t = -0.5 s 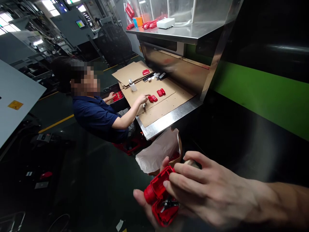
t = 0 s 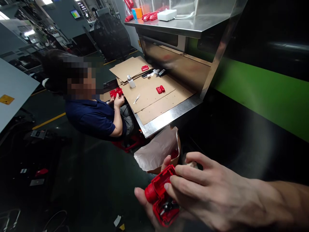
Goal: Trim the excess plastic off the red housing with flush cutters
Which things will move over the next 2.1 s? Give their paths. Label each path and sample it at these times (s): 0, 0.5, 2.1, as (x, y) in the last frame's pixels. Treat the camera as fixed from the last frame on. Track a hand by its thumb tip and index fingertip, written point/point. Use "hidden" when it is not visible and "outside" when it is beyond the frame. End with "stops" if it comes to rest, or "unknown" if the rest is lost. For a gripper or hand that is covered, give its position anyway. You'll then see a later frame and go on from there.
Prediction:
red plastic housing: hidden (162, 191) (171, 195)
flush cutters: (170, 206) (169, 199) (186, 194)
right hand: (177, 200)/(166, 189) (171, 198)/(171, 187) (184, 190)/(185, 191)

